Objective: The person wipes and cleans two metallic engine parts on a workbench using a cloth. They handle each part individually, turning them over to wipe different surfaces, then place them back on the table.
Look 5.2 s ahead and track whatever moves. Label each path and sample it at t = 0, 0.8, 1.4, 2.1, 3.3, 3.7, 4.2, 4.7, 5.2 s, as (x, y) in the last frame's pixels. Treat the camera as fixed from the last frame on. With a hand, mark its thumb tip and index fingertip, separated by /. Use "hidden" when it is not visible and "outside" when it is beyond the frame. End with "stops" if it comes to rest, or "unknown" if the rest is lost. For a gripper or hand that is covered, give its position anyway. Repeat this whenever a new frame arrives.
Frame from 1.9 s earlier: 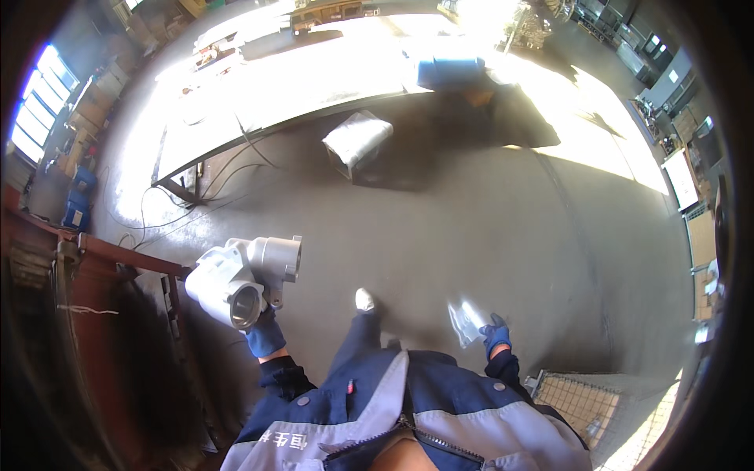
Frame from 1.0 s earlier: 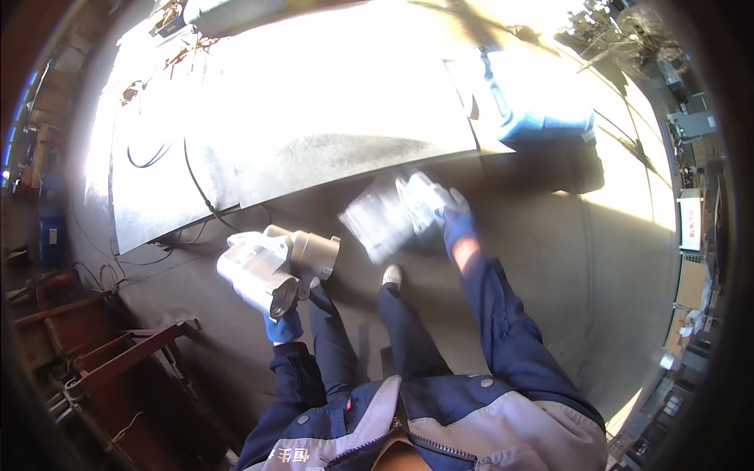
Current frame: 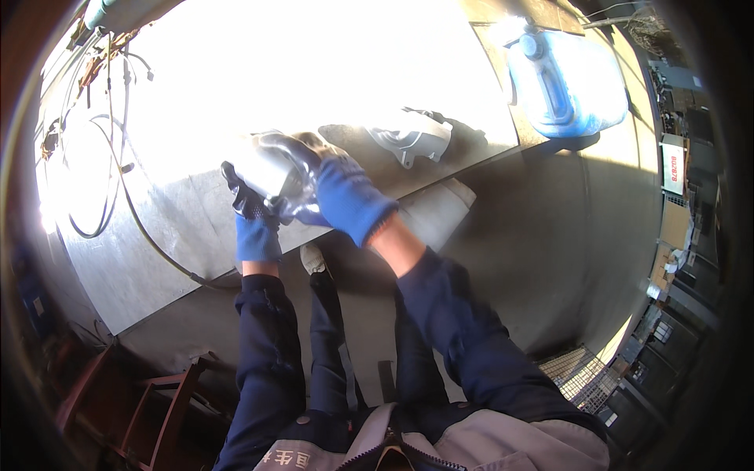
cast aluminium flanged housing: (320, 153) (277, 187) (243, 193) (243, 193) (303, 146) (262, 126) (273, 173) (280, 182) (281, 182)
cast aluminium flanged housing: (269, 171) (336, 117) (324, 116) stops
stool with white padded seat: (434, 214) (434, 214) (415, 226) (396, 321) (395, 301) stops
slim hand deburring tool: hidden hidden hidden hidden (376, 199) (370, 239) (368, 222) (350, 215) (341, 248)
left hand: (264, 187)/(252, 168) (252, 178)/(257, 168) (360, 236)/(360, 229) (353, 316)/(350, 313) (298, 179)/(289, 165) (267, 180)/(270, 179) (319, 243)/(307, 234) (312, 233)/(321, 195) (313, 229)/(319, 195)
right hand: (287, 201)/(268, 141) (342, 128)/(349, 112) (455, 186)/(453, 187) (459, 222)/(460, 221) (378, 205)/(372, 202) (382, 248)/(374, 240) (370, 230)/(368, 217) (352, 220)/(346, 205) (338, 257)/(341, 248)

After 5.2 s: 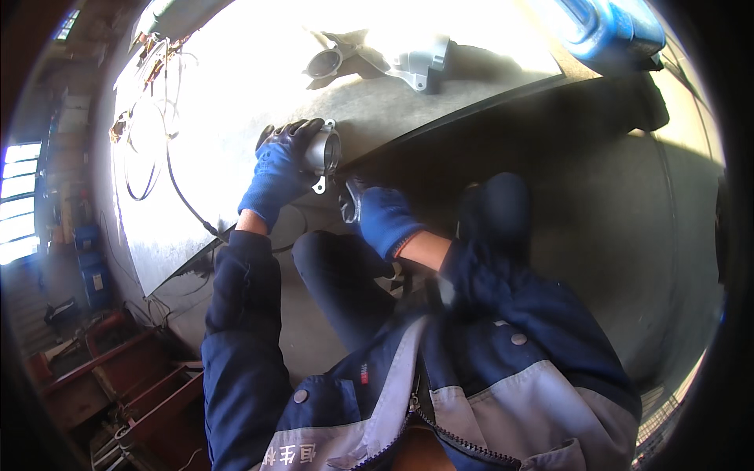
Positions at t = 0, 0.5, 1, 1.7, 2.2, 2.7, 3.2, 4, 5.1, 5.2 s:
cast aluminium flanged housing: (316, 151) (320, 149) (320, 147) (327, 136) (323, 131) (299, 118) (337, 116) stops
slim hand deburring tool: (352, 193) (353, 129) (364, 177) (356, 127) (357, 157) (307, 104) (372, 106) (362, 136) (355, 85) (357, 87)
left hand: (318, 166)/(320, 125) (317, 165)/(323, 123) (318, 163)/(319, 119) (325, 160)/(319, 115) (324, 160)/(315, 113) (295, 144)/(270, 104) (309, 125)/(304, 117) (312, 123)/(303, 116) (319, 131)/(307, 93) (318, 131)/(307, 92)
right hand: (347, 201)/(354, 196) (366, 137)/(356, 122) (361, 186)/(358, 167) (361, 134)/(359, 125) (361, 161)/(368, 151) (296, 108)/(297, 114) (372, 115)/(376, 103) (363, 140)/(367, 130) (360, 88)/(364, 89) (365, 92)/(368, 93)

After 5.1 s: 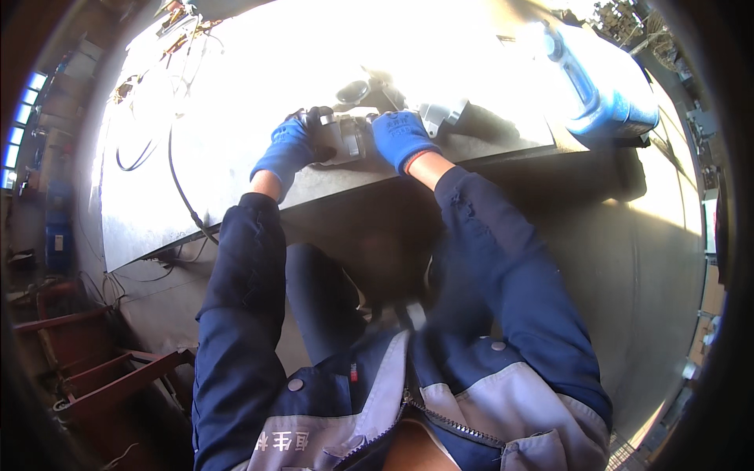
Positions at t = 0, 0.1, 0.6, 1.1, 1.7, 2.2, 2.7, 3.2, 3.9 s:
cast aluminium flanged housing: (338, 139) (337, 140) (338, 141) (324, 127) (337, 159) (354, 156) (353, 156) (356, 155) (359, 148)
slim hand deburring tool: (372, 119) (373, 121) (373, 152) (415, 204) (379, 175) (376, 185) (358, 161) (382, 177) (367, 119)
left hand: (328, 153)/(326, 114) (328, 153)/(326, 114) (329, 154)/(332, 114) (320, 144)/(318, 123) (321, 196)/(299, 161) (334, 198)/(315, 163) (340, 196)/(318, 160) (339, 194)/(317, 162) (352, 195)/(323, 160)
right hand: (377, 123)/(378, 125) (380, 128)/(381, 129) (381, 159)/(381, 158) (408, 212)/(408, 211) (384, 182)/(387, 177) (377, 192)/(378, 188) (359, 161)/(372, 163) (384, 182)/(389, 179) (373, 130)/(374, 126)

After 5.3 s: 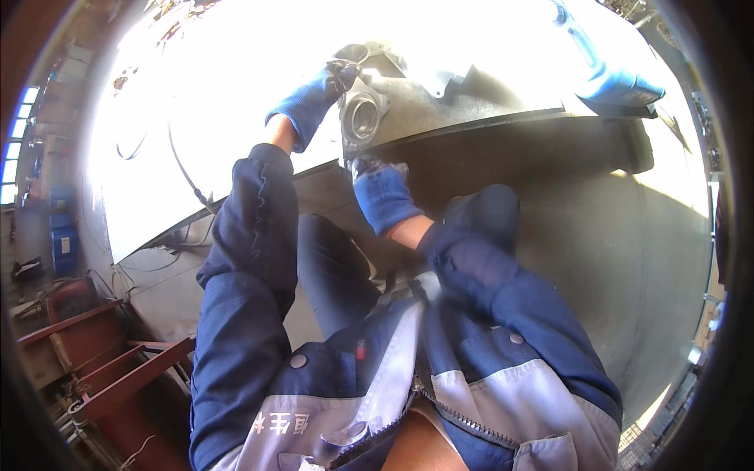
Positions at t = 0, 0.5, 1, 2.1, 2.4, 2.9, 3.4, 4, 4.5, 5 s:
cast aluminium flanged housing: (360, 119) (354, 129) (330, 117) (333, 99) (332, 102) (345, 96) (340, 88) (341, 89) (343, 94) (333, 116)
slim hand deburring tool: (356, 167) (367, 124) hidden (358, 143) (361, 104) (376, 126) (368, 77) (358, 126) (346, 190) (363, 115)
left hand: (354, 79)/(354, 72) (319, 134)/(315, 137) (301, 106)/(300, 96) (320, 94)/(317, 77) (325, 92)/(321, 75) (329, 72)/(336, 74) (323, 66)/(327, 69) (322, 53)/(329, 63) (327, 69)/(329, 68) (298, 74)/(312, 73)
right hand: (363, 176)/(360, 174) (363, 138)/(369, 126) (356, 77)/(346, 85) (358, 137)/(363, 139) (359, 111)/(367, 116) (372, 126)/(379, 124) (372, 85)/(372, 83) (361, 132)/(360, 131) (356, 198)/(360, 192) (339, 127)/(342, 113)

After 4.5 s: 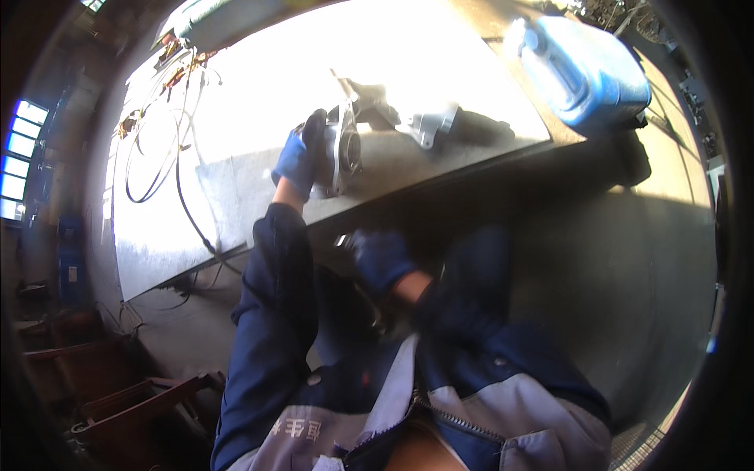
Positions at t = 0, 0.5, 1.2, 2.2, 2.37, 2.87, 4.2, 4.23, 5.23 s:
cast aluminium flanged housing: (339, 148) (331, 170) (334, 172) (335, 167) (337, 163) (309, 171) (270, 172) stops
cast aluminium flanged housing: (357, 99) (357, 99) (357, 99) (357, 99) (357, 99) (357, 99) (348, 167) stops
slim hand deburring tool: (346, 240) (359, 167) (343, 148) (373, 182) (376, 185) (398, 194) (393, 190) (389, 188) (389, 163)
left hand: (323, 125)/(325, 123) (297, 129)/(310, 127) (320, 180)/(316, 166) (316, 181)/(313, 169) (314, 181)/(311, 168) (287, 180)/(279, 174) (344, 193)/(356, 139) (344, 193)/(359, 142) (356, 186)/(366, 149)
right hand: (356, 248)/(359, 242) (338, 180)/(340, 166) (353, 153)/(353, 148) (375, 183)/(378, 184) (382, 193)/(384, 194) (403, 197)/(409, 198) (394, 198)/(399, 195) (390, 196)/(394, 195) (392, 169)/(396, 167)

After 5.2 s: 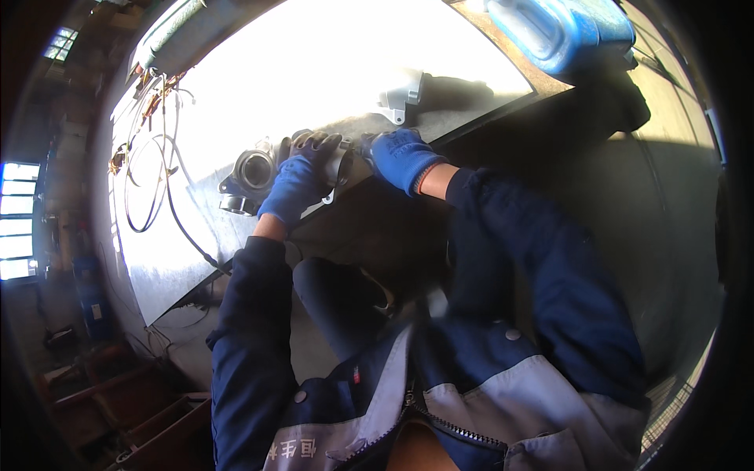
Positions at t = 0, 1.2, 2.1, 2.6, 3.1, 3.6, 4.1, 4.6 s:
cast aluminium flanged housing: (328, 161) (328, 164) (335, 159) (336, 160) (337, 153) (348, 141) (352, 141) (349, 149)
slim hand deburring tool: (364, 146) (354, 163) (360, 165) (363, 167) (354, 136) (381, 124) (380, 126) (376, 148)
left hand: (335, 176)/(337, 138) (334, 180)/(332, 134) (335, 178)/(335, 131) (333, 178)/(337, 139) (321, 167)/(320, 136) (326, 153)/(328, 122) (330, 142)/(325, 129) (330, 147)/(322, 126)
right hand: (367, 152)/(373, 149) (359, 173)/(364, 175) (362, 175)/(367, 174) (348, 179)/(351, 166) (350, 132)/(353, 141) (389, 128)/(390, 131) (384, 139)/(387, 142) (383, 157)/(384, 160)

